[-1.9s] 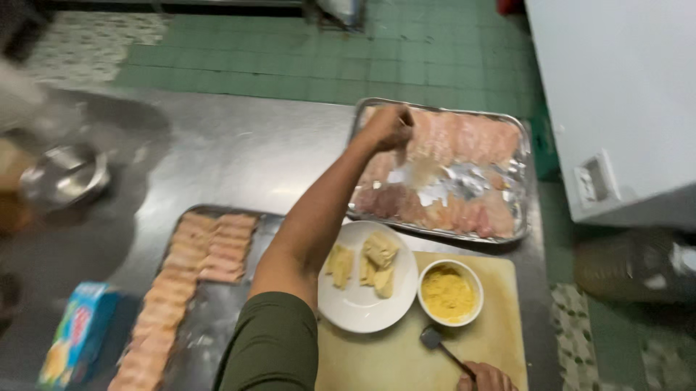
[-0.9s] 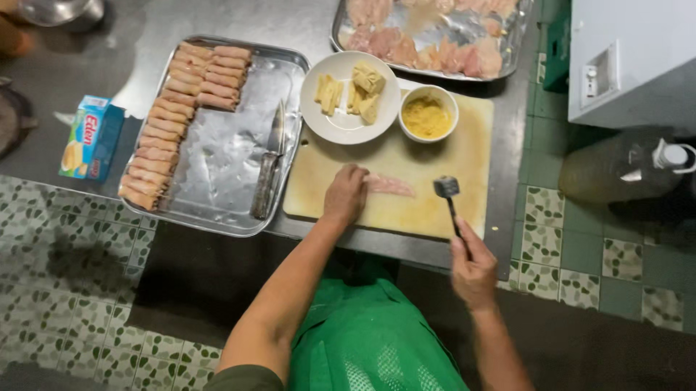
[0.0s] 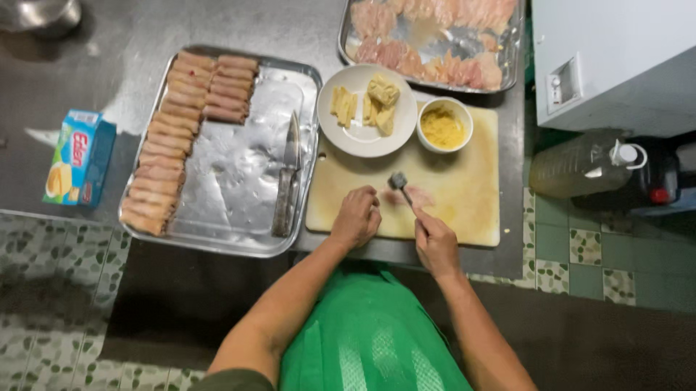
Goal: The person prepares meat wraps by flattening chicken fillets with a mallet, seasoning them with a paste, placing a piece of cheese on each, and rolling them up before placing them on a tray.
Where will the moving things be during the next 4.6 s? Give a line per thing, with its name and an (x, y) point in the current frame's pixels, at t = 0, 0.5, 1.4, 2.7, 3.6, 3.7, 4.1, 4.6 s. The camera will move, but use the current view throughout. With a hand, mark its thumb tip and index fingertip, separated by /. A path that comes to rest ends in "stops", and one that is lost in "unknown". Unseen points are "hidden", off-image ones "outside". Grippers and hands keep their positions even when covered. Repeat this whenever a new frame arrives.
metal meat mallet: (408, 198) (406, 207) (433, 206) (471, 204) (478, 213) stops
small orange-pink chicken piece: (432, 71) (432, 71) (432, 71) (432, 71) (430, 26) (429, 27) (428, 31) (436, 28)
left hand: (375, 212)/(375, 203) (373, 206)/(373, 190) (414, 238)/(406, 207) (416, 75)/(415, 75) (434, 30)/(434, 30) (435, 31)/(434, 35) (435, 39)/(432, 40) (428, 53)/(426, 49)
right hand: (415, 223)/(413, 211) (417, 230)/(416, 215) (445, 230)/(443, 214) (470, 219)/(478, 210) (474, 229)/(483, 222) stops

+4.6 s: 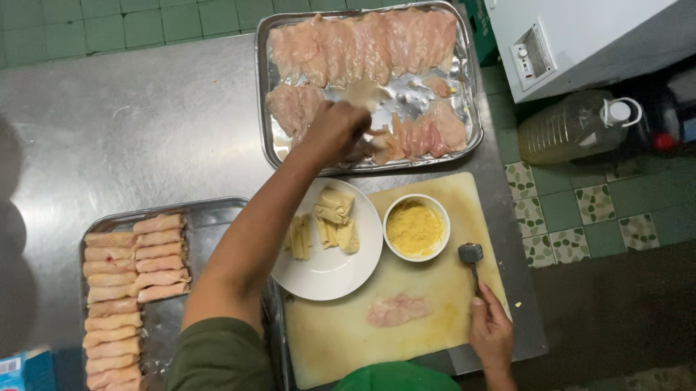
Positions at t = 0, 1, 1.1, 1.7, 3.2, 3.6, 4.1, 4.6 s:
metal meat mallet: (475, 278) (476, 284) (479, 282) (471, 272) (430, 321) (415, 321) (436, 303) (444, 321)
small orange-pink chicken piece: (364, 133) (373, 120) (371, 120) (393, 277) (406, 289) stops
left hand: (363, 137)/(359, 132) (370, 108)/(373, 115) (368, 107)/(373, 113) (397, 268)/(394, 262) (402, 335)/(370, 307) (412, 341)/(365, 314) (434, 341)/(392, 295) (434, 349)/(383, 311)
right hand: (476, 301)/(483, 285) (477, 307)/(483, 291) (479, 304)/(484, 289) (473, 294)/(473, 276) (451, 336)/(442, 324) (438, 333)/(428, 320) (454, 315)/(445, 300) (463, 338)/(455, 324)

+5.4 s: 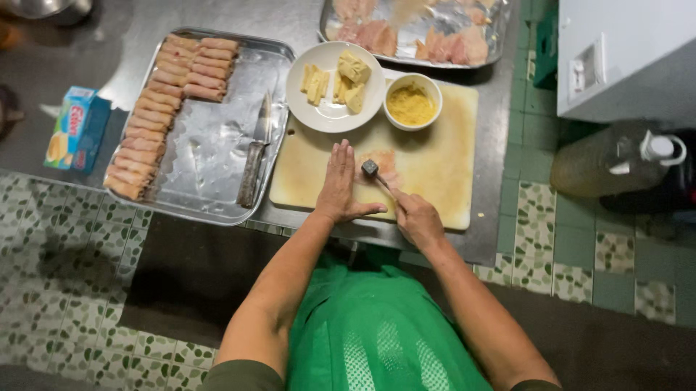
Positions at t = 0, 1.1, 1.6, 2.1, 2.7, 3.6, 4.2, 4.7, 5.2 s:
metal meat mallet: (384, 184) (424, 177) (422, 161) stops
long pink chicken fillet: (376, 177) (376, 177) (376, 177) (376, 177) (376, 177) (376, 177) (376, 177) (356, 167) (356, 164)
left hand: (382, 210)/(347, 147) (346, 184)/(335, 140) (339, 170)/(328, 147) (337, 167)/(328, 147) (337, 164)/(327, 146) (328, 166)/(324, 150) stops
right hand: (397, 206)/(393, 189) (433, 204)/(439, 191) (415, 115)/(419, 110) (396, 109)/(396, 106) (402, 109)/(407, 109) (373, 166)/(378, 162) (395, 165)/(396, 162) (353, 169)/(355, 164) (348, 172)/(349, 165)

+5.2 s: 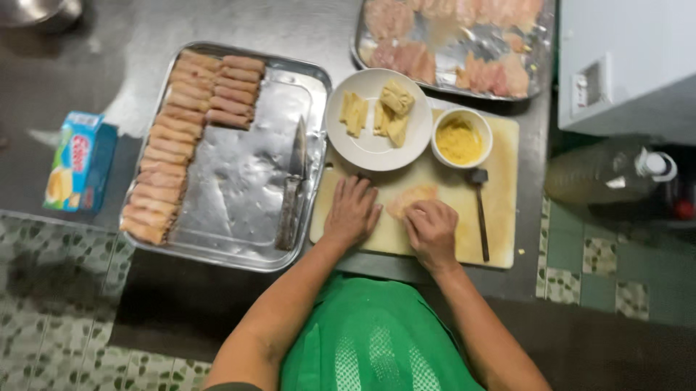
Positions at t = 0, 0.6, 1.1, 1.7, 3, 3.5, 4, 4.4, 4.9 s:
long pink chicken fillet: (405, 206) (412, 219) (412, 219) (412, 219) (416, 210) (410, 213) (417, 205) (421, 216) (415, 220)
thin cheese stick: hidden (356, 112) (351, 132) (375, 129) (412, 210) (415, 210) (419, 211) (416, 216) hidden
left hand: (380, 208)/(375, 189) (381, 208)/(376, 190) (376, 218)/(368, 201) (376, 218)/(368, 204) (394, 213)/(390, 211) (404, 216)/(400, 214) (411, 212)/(408, 204) (408, 217)/(407, 209) (431, 216)/(429, 213)
right hand: (404, 219)/(406, 213) (369, 126)/(353, 120) (363, 132)/(356, 127) (364, 133)/(364, 126) (420, 219)/(421, 209) (408, 208)/(404, 201) (428, 196)/(423, 190) (457, 229)/(455, 220) (431, 228)/(437, 223)

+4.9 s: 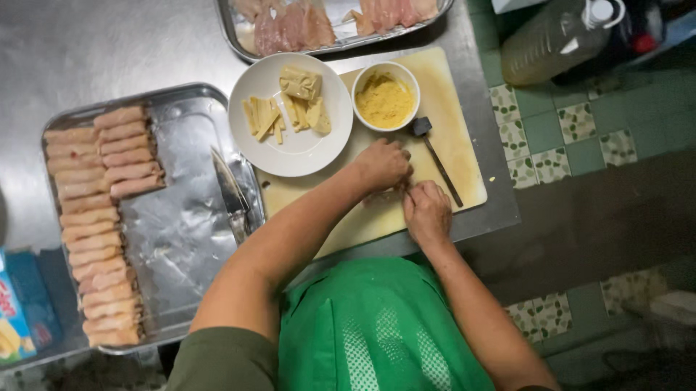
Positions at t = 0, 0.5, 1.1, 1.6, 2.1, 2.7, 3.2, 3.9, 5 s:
metal meat mallet: (437, 162) (437, 162) (440, 149) (419, 183) (394, 186) (453, 142) stops
long pink chicken fillet: (386, 193) (382, 197) (385, 187) (385, 193) (397, 197) (401, 192) (394, 192) (383, 185) (376, 178)
left hand: (401, 182)/(398, 178) (390, 189)/(397, 181) (374, 202)/(390, 184) (395, 230)/(383, 200) (408, 233)/(383, 207) (393, 207)/(390, 206) (384, 200)/(376, 196) (372, 188)/(369, 185) (368, 183)/(364, 169)
right hand: (405, 196)/(409, 188) (400, 198)/(404, 192) (446, 171)/(450, 156) (441, 201)/(436, 187) (422, 197)/(410, 186) (479, 157)/(473, 146) (397, 206)/(397, 192) (390, 181)/(392, 177) (385, 179)/(384, 163)

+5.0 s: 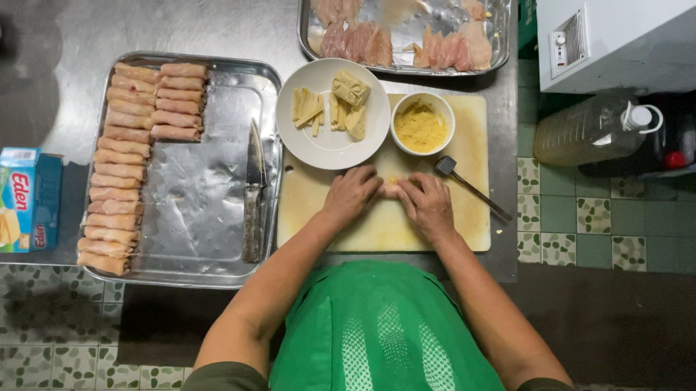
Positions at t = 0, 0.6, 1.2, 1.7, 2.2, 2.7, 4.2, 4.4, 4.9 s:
metal meat mallet: (473, 189) (473, 189) (473, 189) (473, 189) (473, 189) (473, 189) (433, 204) (428, 213) (430, 255)
long pink chicken fillet: (390, 190) (397, 187) (387, 191) (320, 207) (115, 143) (127, 136) (154, 113) stops
left hand: (382, 195)/(382, 181) (386, 198)/(385, 177) (379, 196)/(384, 180) (329, 210)/(324, 203) (137, 151)/(126, 137) (142, 150)/(129, 130) (324, 13)/(318, 2) outside outside
right hand: (399, 197)/(402, 181) (401, 195)/(405, 178) (397, 197)/(391, 185) (328, 212)/(326, 196) (144, 153)/(138, 138) (159, 148)/(154, 134) (435, 213)/(439, 202) (431, 215)/(435, 205) (428, 249)/(436, 244)

